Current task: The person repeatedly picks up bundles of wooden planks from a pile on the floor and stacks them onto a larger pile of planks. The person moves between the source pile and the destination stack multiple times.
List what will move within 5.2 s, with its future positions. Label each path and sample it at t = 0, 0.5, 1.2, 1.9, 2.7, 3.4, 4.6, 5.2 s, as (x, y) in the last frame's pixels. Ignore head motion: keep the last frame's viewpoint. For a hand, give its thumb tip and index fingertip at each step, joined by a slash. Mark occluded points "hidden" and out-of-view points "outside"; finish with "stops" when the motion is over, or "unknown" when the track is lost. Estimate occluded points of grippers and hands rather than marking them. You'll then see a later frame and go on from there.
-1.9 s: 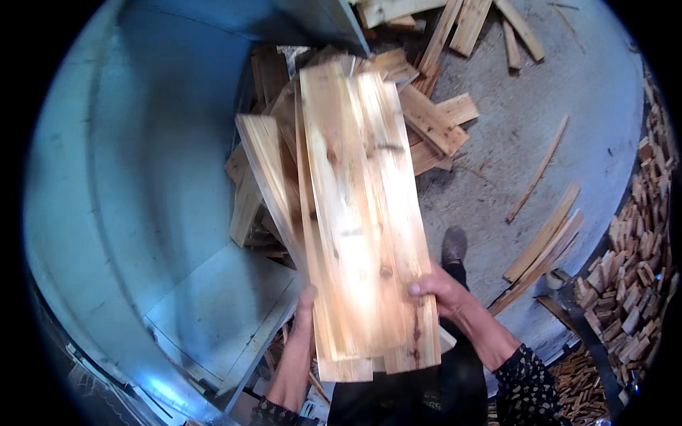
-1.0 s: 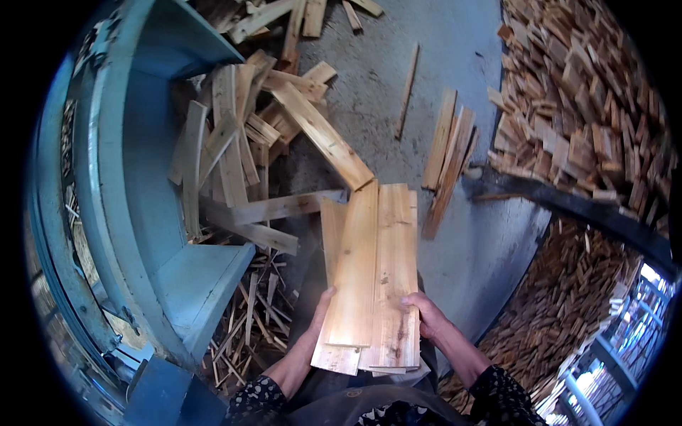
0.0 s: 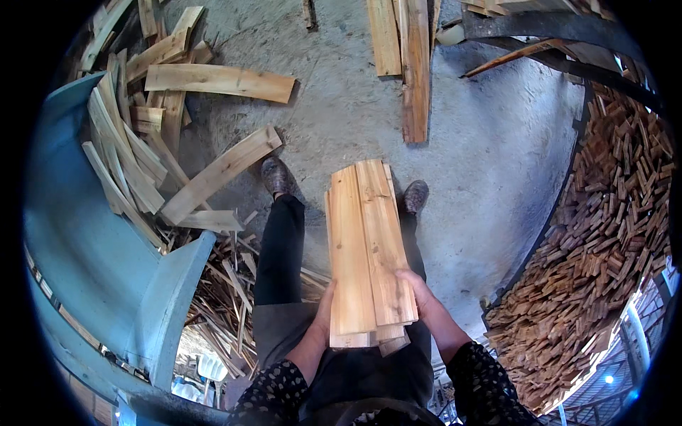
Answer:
bundle of pale wooden planks: (368, 250) (362, 238) (605, 272) hidden hidden hidden hidden hidden
left hand: (335, 280)/(358, 284) (328, 256)/(354, 263) (587, 289)/(557, 263) unknown
right hand: (397, 272)/(386, 268) (392, 253)/(376, 257) (594, 346)/(582, 321) unknown

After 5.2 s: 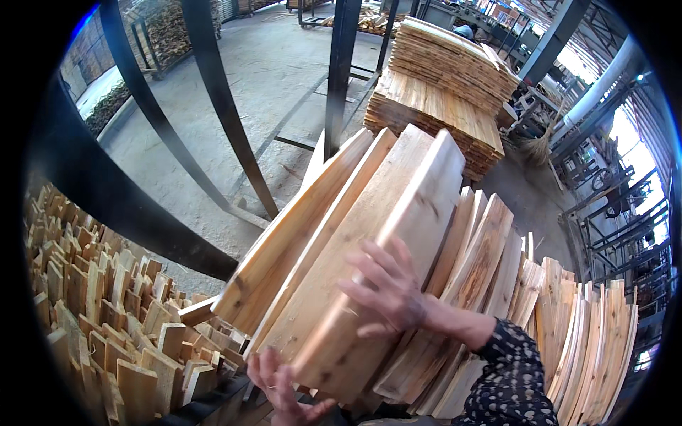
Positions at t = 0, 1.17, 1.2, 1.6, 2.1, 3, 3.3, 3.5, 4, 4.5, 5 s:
bundle of pale wooden planks: (346, 250) (329, 241) (326, 237) (319, 231) (307, 257) hidden hidden hidden hidden hidden hidden
left hand: (330, 395)/(286, 360) (245, 318)/(225, 297) (242, 315)/(225, 292) (247, 315)/(227, 295) (299, 370)/(310, 353) outside outside outside outside outside outside
right hand: (355, 333)/(343, 284) (357, 255)/(349, 204) (349, 244)/(340, 195) (324, 202)/(329, 181) (337, 227)/(332, 210) outside outside outside outside outside outside

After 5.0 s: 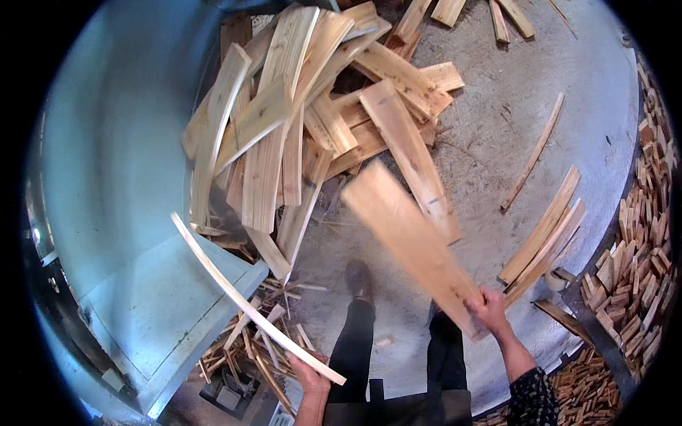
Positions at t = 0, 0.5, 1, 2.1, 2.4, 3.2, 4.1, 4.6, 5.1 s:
wide pale wooden plank: (416, 245) (411, 145) (372, 233) hidden hidden hidden hidden hidden hidden
orange-toned wooden plank: (412, 158) (423, 144) (384, 269) hidden hidden hidden hidden hidden hidden
light wooden plank: (247, 309) (301, 200) (268, 247) (226, 125) (243, 104) hidden hidden hidden hidden
loose bundle of mixed wooden planks: hidden hidden hidden hidden hidden (315, 63) (324, 87) (320, 92) (350, 118)
left hand: (285, 352)/(307, 347) (324, 308)/(325, 302) (302, 355)/(317, 345) (245, 136)/(267, 134) (274, 115)/(300, 114) (229, 47)/(227, 59) (225, 68)/(234, 78) (229, 89)/(244, 99) (250, 104)/(261, 130)
right hand: (467, 304)/(475, 302) (445, 197)/(448, 187) (426, 368)/(429, 325) (222, 88)/(231, 82) (249, 68)/(255, 69) (305, 112)/(323, 93) (314, 124)/(312, 128) (325, 130)/(323, 134) (315, 223)/(324, 207)

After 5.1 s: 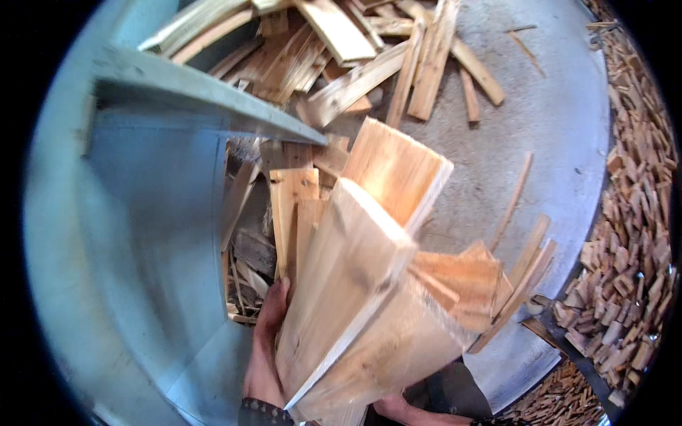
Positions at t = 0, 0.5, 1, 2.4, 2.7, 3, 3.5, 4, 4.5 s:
loose bundle of mixed wooden planks: (368, 293) (465, 392) outside hidden hidden hidden hidden hidden hidden
left hand: (291, 280)/(300, 289) (367, 375)/(365, 356) outside/(561, 413) unknown
right hand: (370, 374)/(366, 354) outside outside unknown

